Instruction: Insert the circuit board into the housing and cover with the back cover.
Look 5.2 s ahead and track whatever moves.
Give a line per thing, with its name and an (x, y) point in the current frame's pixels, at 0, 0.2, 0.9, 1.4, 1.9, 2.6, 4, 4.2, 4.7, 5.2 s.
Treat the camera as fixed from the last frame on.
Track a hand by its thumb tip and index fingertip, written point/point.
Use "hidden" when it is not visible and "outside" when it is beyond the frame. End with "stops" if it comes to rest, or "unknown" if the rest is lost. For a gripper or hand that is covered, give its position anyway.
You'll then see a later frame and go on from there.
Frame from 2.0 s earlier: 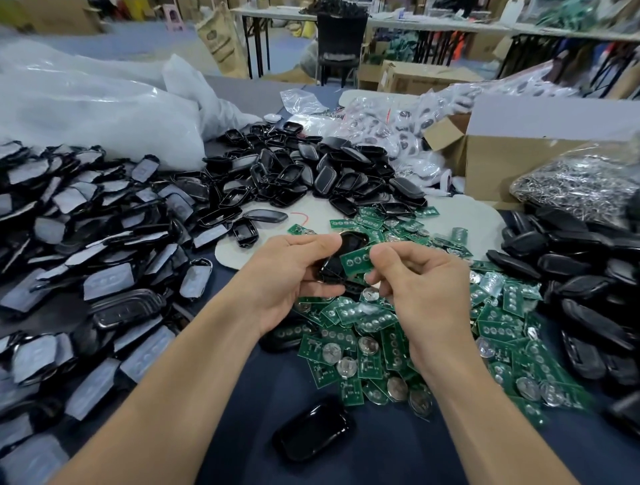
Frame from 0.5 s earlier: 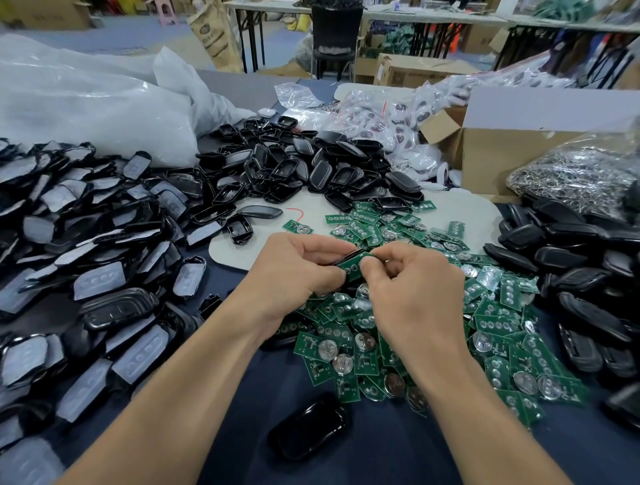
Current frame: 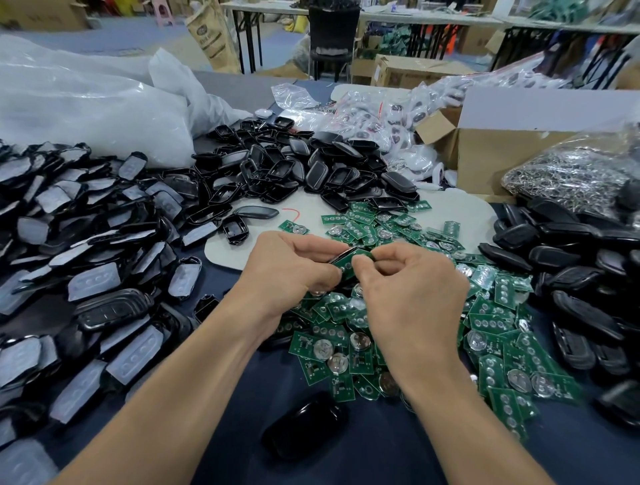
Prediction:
left hand: (340, 281)/(354, 251) (337, 282)/(354, 250) (348, 276)/(353, 256) (348, 273)/(355, 251) (350, 275)/(356, 255) (347, 270)/(353, 250) (333, 285)/(354, 252) (336, 287)/(355, 252) (346, 278)/(351, 260) (345, 273)/(358, 254)
right hand: (352, 252)/(362, 254) (353, 252)/(371, 240) (365, 250)/(363, 250) (364, 248)/(361, 257) (362, 249)/(355, 248) (358, 248)/(363, 238) (374, 252)/(370, 264) (374, 251)/(370, 263) (369, 247)/(372, 262) (368, 247)/(365, 250)

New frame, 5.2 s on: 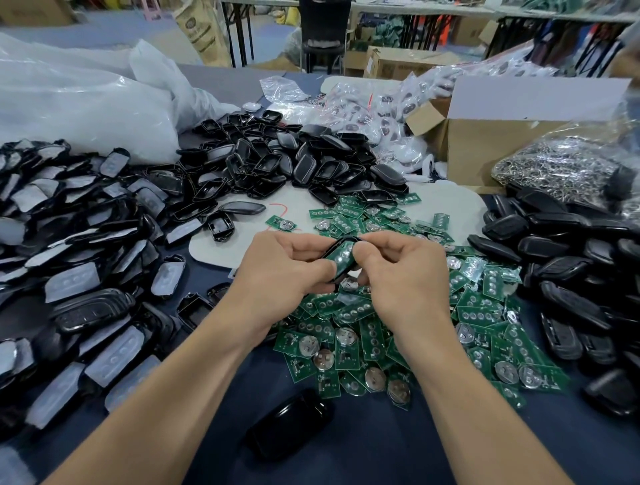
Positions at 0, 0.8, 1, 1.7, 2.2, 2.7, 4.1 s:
black key fob housing: (340, 256) (342, 243) (337, 249) (162, 182) (95, 158) (139, 167) (298, 233)
green circuit board: (341, 257) (343, 243) (339, 249) (157, 176) (92, 152) (139, 161) (299, 230)
black back cover with gray pad: hidden hidden hidden hidden hidden (233, 224) (322, 249)
left hand: (333, 269)/(344, 249) (334, 262)/(340, 238) (336, 260)/(350, 247) (163, 187)/(158, 180) (98, 157)/(81, 140) (146, 169)/(139, 156) (316, 247)/(326, 233)
right hand: (355, 241)/(352, 244) (342, 248)/(353, 246) (338, 255)/(344, 251) (212, 264)/(199, 267) (92, 274)/(140, 254) (251, 247)/(243, 238) (322, 270)/(316, 241)

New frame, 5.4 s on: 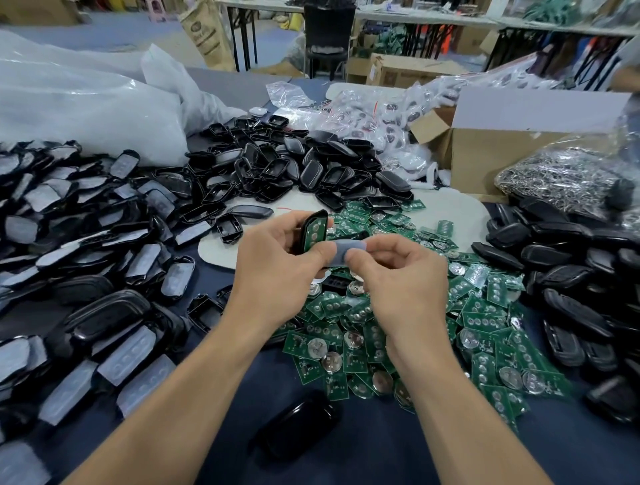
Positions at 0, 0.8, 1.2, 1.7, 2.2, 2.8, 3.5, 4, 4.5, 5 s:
black key fob housing: (312, 233) (315, 237) (315, 239) (310, 238) (310, 244) (307, 243) (296, 239) (281, 231) (288, 242) (285, 237)
green circuit board: (315, 233) (317, 239) (317, 241) (312, 240) (310, 240) (307, 245) (296, 236) (280, 227) (287, 232) (285, 234)
black back cover with gray pad: (346, 252) (349, 258) (352, 261) (344, 261) (356, 250) (351, 250) (359, 238) (345, 219) (345, 244) (341, 248)
left hand: (334, 243)/(332, 226) (338, 255)/(336, 232) (341, 258)/(340, 240) (333, 254)/(334, 242) (340, 259)/(338, 249) (347, 266)/(354, 245) (337, 245)/(335, 254) (321, 229)/(326, 234) (322, 233)/(329, 247) (322, 243)/(304, 262)
right hand: (347, 249)/(358, 243) (351, 257)/(356, 243) (351, 263)/(360, 242) (352, 259)/(353, 246) (354, 271)/(346, 230) (369, 243)/(356, 238) (369, 245)/(358, 241) (365, 247)/(364, 241) (341, 258)/(350, 227) (331, 267)/(342, 215)

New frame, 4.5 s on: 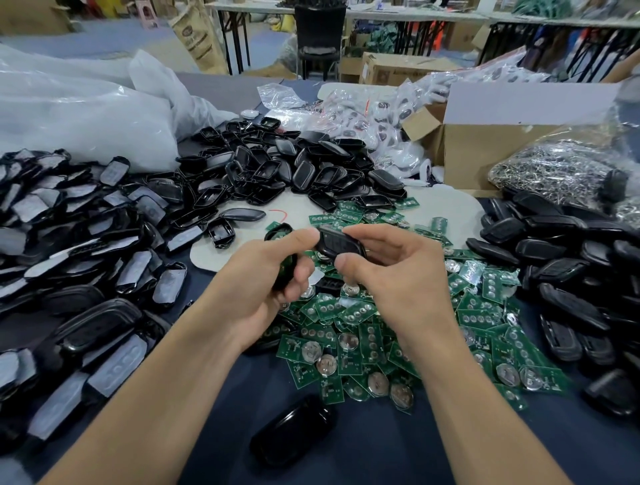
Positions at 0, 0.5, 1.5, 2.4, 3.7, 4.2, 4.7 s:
black key fob housing: (281, 245) (277, 240) (291, 242) (330, 255) (330, 253) (322, 268) (318, 274)
green circuit board: (279, 234) (277, 237) (292, 243) hidden hidden hidden hidden
black back cover with gray pad: (338, 245) (334, 248) (344, 246) (336, 250) (336, 251) (328, 268) (325, 274)
left hand: (314, 234)/(322, 248) (315, 244)/(296, 264) (294, 237)/(315, 226) (322, 253)/(340, 225) (332, 264)/(345, 227) (315, 252)/(324, 237) (316, 244)/(326, 246)
right hand: (334, 259)/(342, 228) (325, 268)/(334, 215) (334, 264)/(339, 231) (319, 269)/(324, 238) (322, 275)/(311, 257) (311, 285)/(314, 223) (309, 291)/(307, 251)

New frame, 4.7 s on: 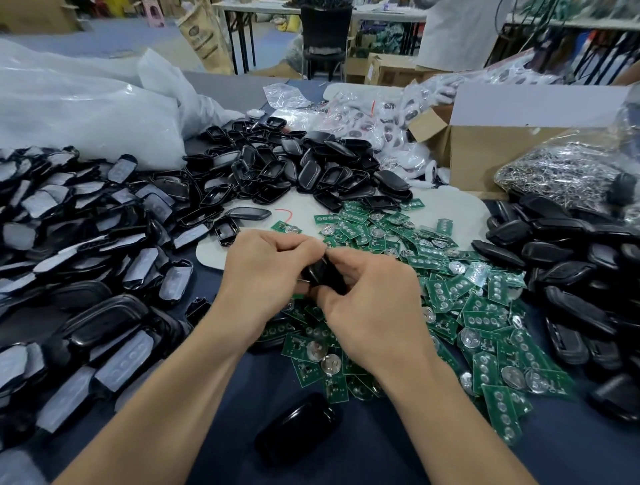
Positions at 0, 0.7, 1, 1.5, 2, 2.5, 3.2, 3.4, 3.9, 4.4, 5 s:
black key fob housing: (323, 273) (322, 257) (318, 261) (322, 273) (328, 258) (336, 254) (340, 247) (336, 246) (339, 250) (388, 226) hidden
black back cover with gray pad: (330, 273) (327, 257) (322, 261) (327, 273) (332, 255) (339, 253) (342, 243) (344, 243) (343, 245) (389, 222) hidden
left hand: (322, 243)/(332, 245) (332, 264)/(332, 238) (318, 275)/(320, 246) (317, 247)/(325, 246) (327, 250)/(335, 244) (332, 255)/(339, 238) (340, 257)/(341, 229) (347, 240)/(352, 230) (355, 243)/(375, 228) (287, 198)/(318, 214) (244, 208)/(265, 243)
right hand: (314, 290)/(313, 250) (315, 287)/(317, 256) (312, 292)/(311, 252) (318, 286)/(305, 252) (326, 264)/(331, 252) (329, 263)/(337, 246) (335, 256)/(343, 236) (329, 263)/(339, 246) (333, 276)/(329, 258) (383, 243)/(377, 225) (330, 204)/(328, 189)

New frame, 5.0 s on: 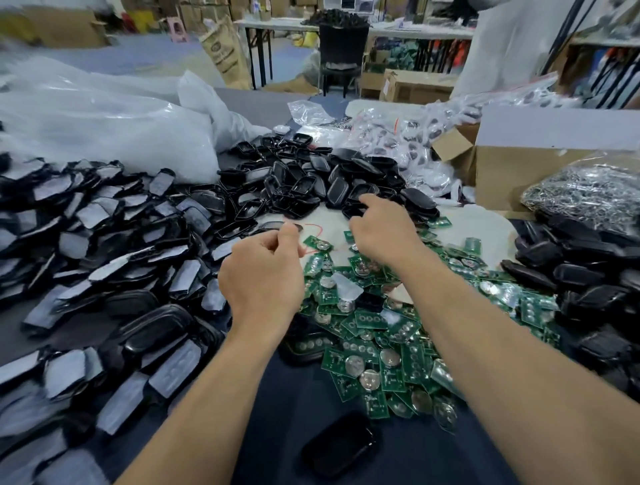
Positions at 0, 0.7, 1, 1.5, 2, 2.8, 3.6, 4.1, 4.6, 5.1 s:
black key fob housing: hidden (362, 258) (354, 264) (333, 245) (349, 259) (346, 283) (355, 274) (359, 256) (359, 264) (298, 230)
green circuit board: hidden hidden hidden (366, 267) (360, 267) (352, 279) (359, 269) (360, 251) (363, 262) (300, 225)
dark gray key fob shell: hidden (367, 265) (350, 238) (344, 239) stops
left hand: (284, 225)/(303, 259) (349, 285)/(368, 232) (370, 275)/(362, 250) (335, 236)/(338, 245) (343, 259)/(356, 264) (351, 258)/(358, 263) (353, 280)/(363, 260) (361, 269)/(367, 245) (354, 270)/(347, 266) (296, 235)/(292, 224)
right hand: (360, 221)/(357, 206) (373, 262)/(362, 254) (396, 269)/(378, 243) (386, 259)/(374, 273) (376, 264)/(368, 270) (360, 269)/(352, 275) (362, 263)/(368, 269) (368, 260)/(361, 249) (363, 271)/(352, 257) (338, 267)/(323, 261)

